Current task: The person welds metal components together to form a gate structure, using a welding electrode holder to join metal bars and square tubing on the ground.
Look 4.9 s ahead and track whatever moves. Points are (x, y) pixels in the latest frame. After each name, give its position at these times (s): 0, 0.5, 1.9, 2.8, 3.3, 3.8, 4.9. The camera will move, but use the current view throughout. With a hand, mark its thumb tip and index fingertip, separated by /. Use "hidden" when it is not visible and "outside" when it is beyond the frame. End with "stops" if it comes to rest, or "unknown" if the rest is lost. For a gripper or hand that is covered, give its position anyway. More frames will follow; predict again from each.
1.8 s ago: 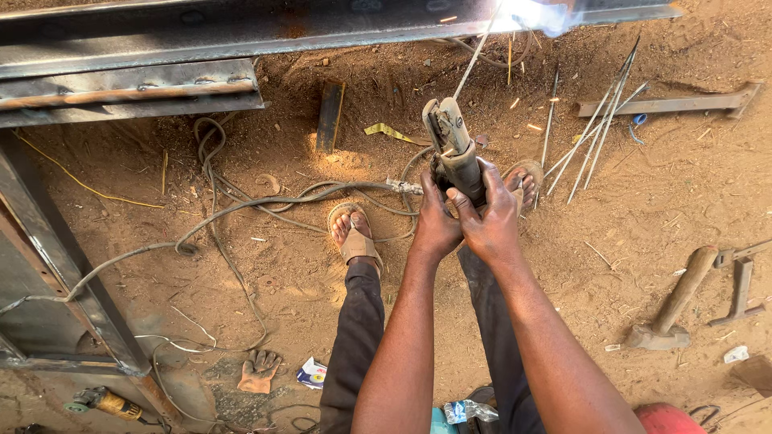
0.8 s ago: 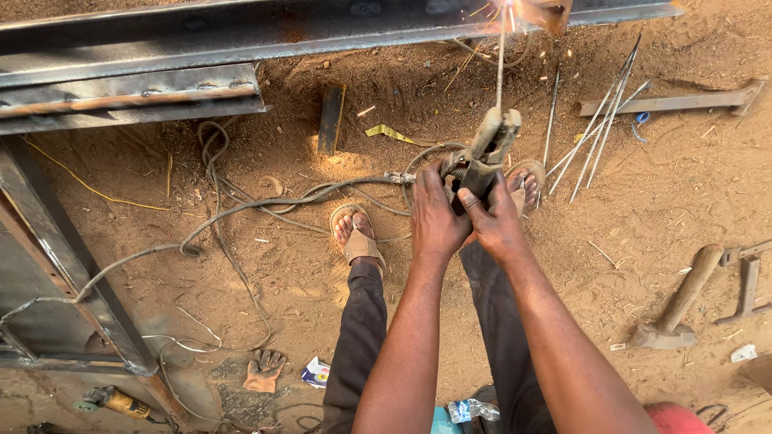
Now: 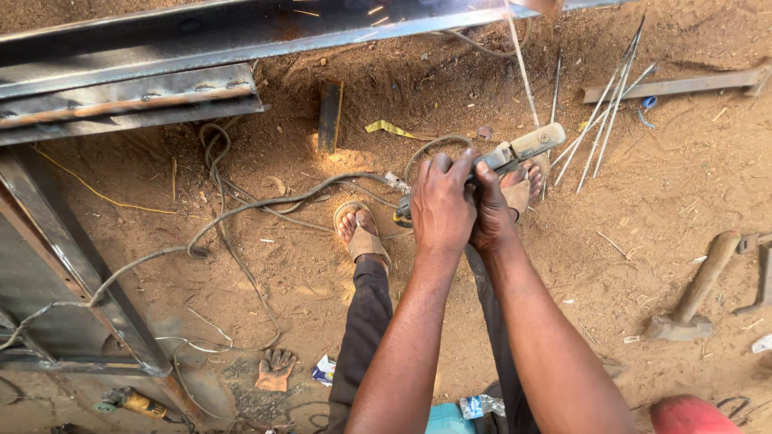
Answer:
welding electrode holder with rod: (497, 159) (501, 158) (507, 156) (507, 274) (536, 245) (527, 264) (507, 299)
left hand: (465, 186)/(469, 148) (465, 187)/(470, 149) (467, 185)/(465, 147) (451, 289)/(458, 257) (387, 193)/(378, 182) (344, 155)/(325, 148) (451, 306)/(457, 278)
right hand: (481, 166)/(458, 164) (480, 167)/(465, 162) (473, 160)/(469, 153) (461, 290)/(486, 264) (493, 255)/(527, 229) (483, 284)/(514, 249) (477, 318)/(490, 293)

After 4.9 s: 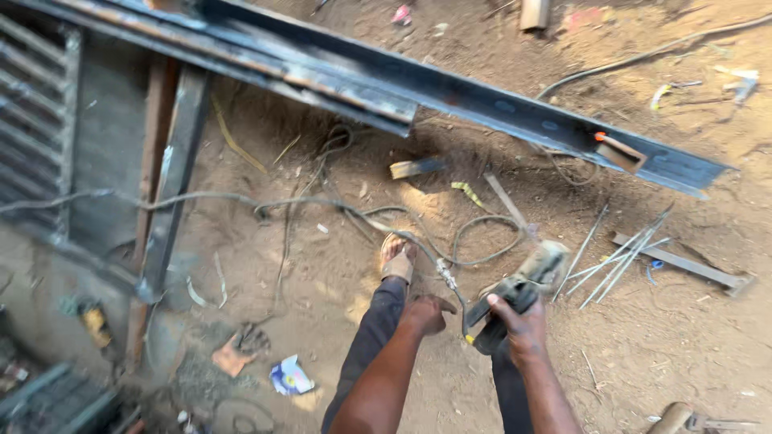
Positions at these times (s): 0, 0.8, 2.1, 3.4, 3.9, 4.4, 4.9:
welding electrode holder with rod: (519, 293) (514, 273) (501, 232) (515, 260) (512, 255) (488, 251) (459, 265)
shorter grey steel channel: (229, 60) (229, 60) (187, 112) (184, 105) (215, 90) (211, 85) (262, 72)
left hand: (435, 309)/(446, 291) (360, 109)/(376, 122) (344, 174)/(352, 176) (345, 149)/(322, 186) (365, 137)/(346, 166) (352, 150)/(351, 162) (427, 299)/(434, 280)
right hand: (491, 298)/(503, 288) (497, 269)/(507, 258) (465, 240)/(477, 231) (486, 271)/(504, 259) (482, 267)/(496, 257) (459, 258)/(473, 260) (431, 280)/(468, 250)

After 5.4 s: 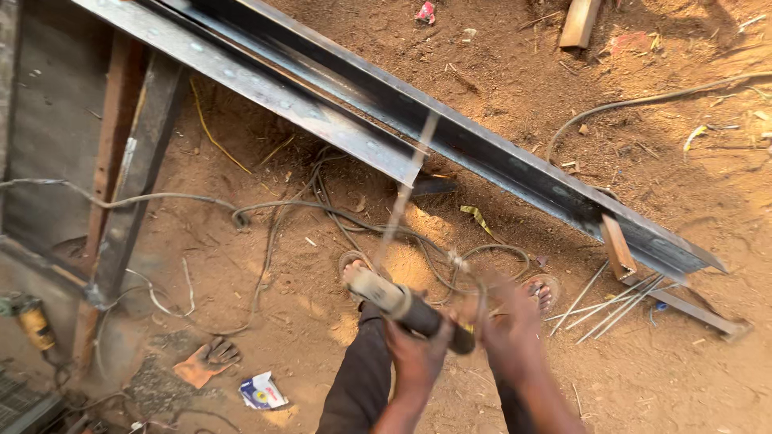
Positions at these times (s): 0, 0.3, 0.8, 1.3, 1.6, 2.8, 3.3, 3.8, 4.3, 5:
welding electrode holder with rod: (408, 310) (355, 283) (365, 260) (360, 251) (363, 250) (517, 308) (509, 287) (522, 287) (519, 284) (532, 330)
long dark steel channel with welded stubs: (404, 108) (404, 108) (419, 89) (383, 73) (385, 87) outside stops
shorter grey steel channel: (259, 82) (259, 82) (259, 82) (259, 82) (259, 82) (259, 82) (331, 90) (336, 91) (347, 94) outside
short rusty square tube: (431, 186) (431, 186) (431, 186) (431, 186) (431, 186) (431, 186) (431, 186) (431, 186) (431, 186) (420, 143)
left hand: (452, 319)/(410, 297) (404, 281)/(354, 266) (408, 265)/(338, 252) (397, 261)/(342, 244) (399, 261)/(350, 244) (389, 225)/(385, 221) (378, 140)/(381, 152) (379, 146)/(381, 152) (379, 134)/(377, 143) (444, 154)/(440, 154)
right hand: (477, 303)/(480, 276) (487, 187)/(533, 136) (500, 157)/(516, 123) (491, 177)/(516, 127) (478, 187)/(507, 162) (496, 327)/(501, 310) (493, 307)/(502, 288) (509, 303)/(512, 280) (504, 300)/(509, 278) (515, 343)/(517, 326)

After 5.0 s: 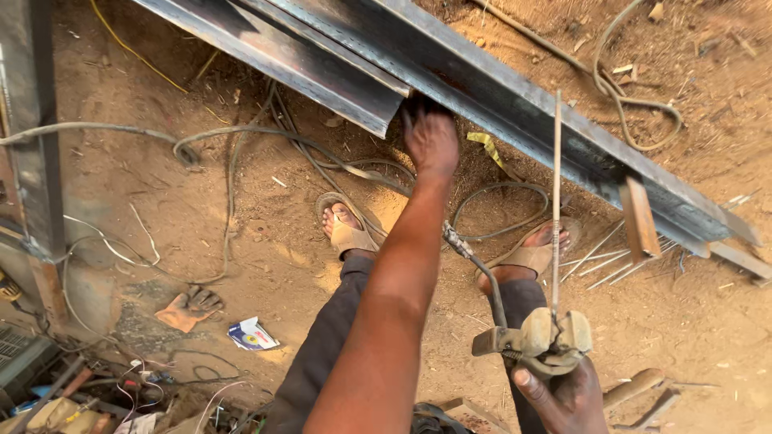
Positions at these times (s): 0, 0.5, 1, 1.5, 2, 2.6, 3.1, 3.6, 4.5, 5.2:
welding electrode holder with rod: (545, 352) (485, 264) (338, 238) (302, 176) (310, 164) (305, 150) (308, 141) stops
short rusty square tube: (416, 106) (311, 166) (252, 38) (263, 26) outside outside outside outside outside outside
left hand: (444, 120)/(441, 120) (322, 189)/(293, 162) (248, 64)/(250, 20) (251, 49)/(261, 6) (246, 25)/outside (250, 6)/outside (255, 1)/outside outside outside outside
right hand: (520, 370)/(528, 342) (428, 310)/(475, 274) (279, 261)/(356, 239) (244, 186)/(302, 175) (248, 178)/(306, 166) (244, 167)/(304, 151) (248, 163)/(303, 148) (249, 159)/(301, 144) (249, 156)/(300, 141) (247, 153)/(298, 139)

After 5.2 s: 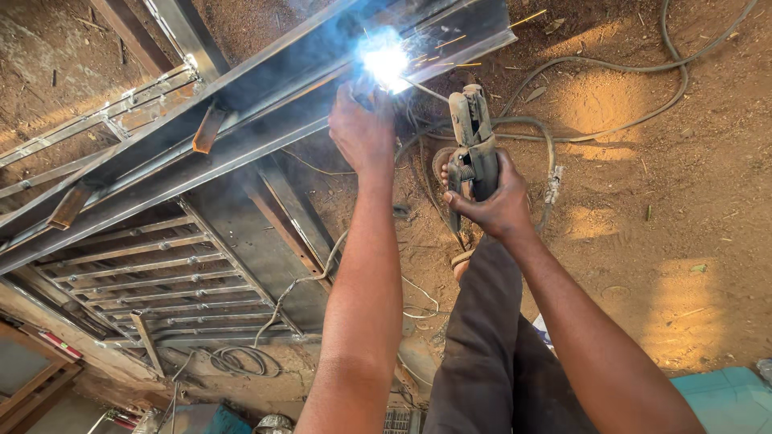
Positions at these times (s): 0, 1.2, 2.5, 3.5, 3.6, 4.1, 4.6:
welding electrode holder with rod: (476, 147) (472, 140) (473, 137) (476, 132) (479, 132) (466, 242) (360, 230)
short rusty square tube: (365, 92) (364, 96) (366, 93) (372, 82) (375, 84) (360, 118) (360, 118)
left hand: (380, 87)/(354, 87) (376, 79)/(352, 80) (379, 89)/(348, 80) (370, 96)/(354, 81) (381, 101)/(356, 83) (380, 201)/(378, 193) (385, 269)/(397, 249)
right hand: (446, 193)/(471, 154) (446, 189)/(472, 151) (445, 186)/(476, 145) (448, 181)/(472, 142) (450, 181)/(482, 139) (465, 274)/(487, 236) (370, 262)/(383, 227)

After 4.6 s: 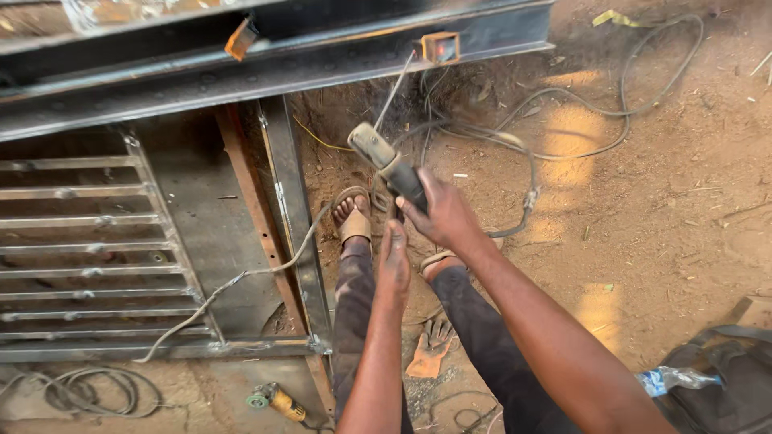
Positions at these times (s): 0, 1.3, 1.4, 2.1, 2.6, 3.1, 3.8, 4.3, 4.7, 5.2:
welding electrode holder with rod: (393, 169) (391, 137) (392, 135) (395, 130) (396, 127) (394, 125) (394, 123) (395, 124) (394, 123) (397, 118)
left hand: (395, 226)/(394, 220) (448, 217)/(418, 199) (447, 217)/(419, 197) (445, 213)/(418, 192) stops
right hand: (399, 202)/(416, 170) (389, 161)/(404, 140) (389, 160)/(404, 142) (390, 154)/(405, 136) (392, 152)/(405, 135) (390, 150)/(404, 134) (390, 150)/(403, 137) (390, 150)/(403, 137) (391, 151)/(403, 135) (392, 147)/(405, 131)

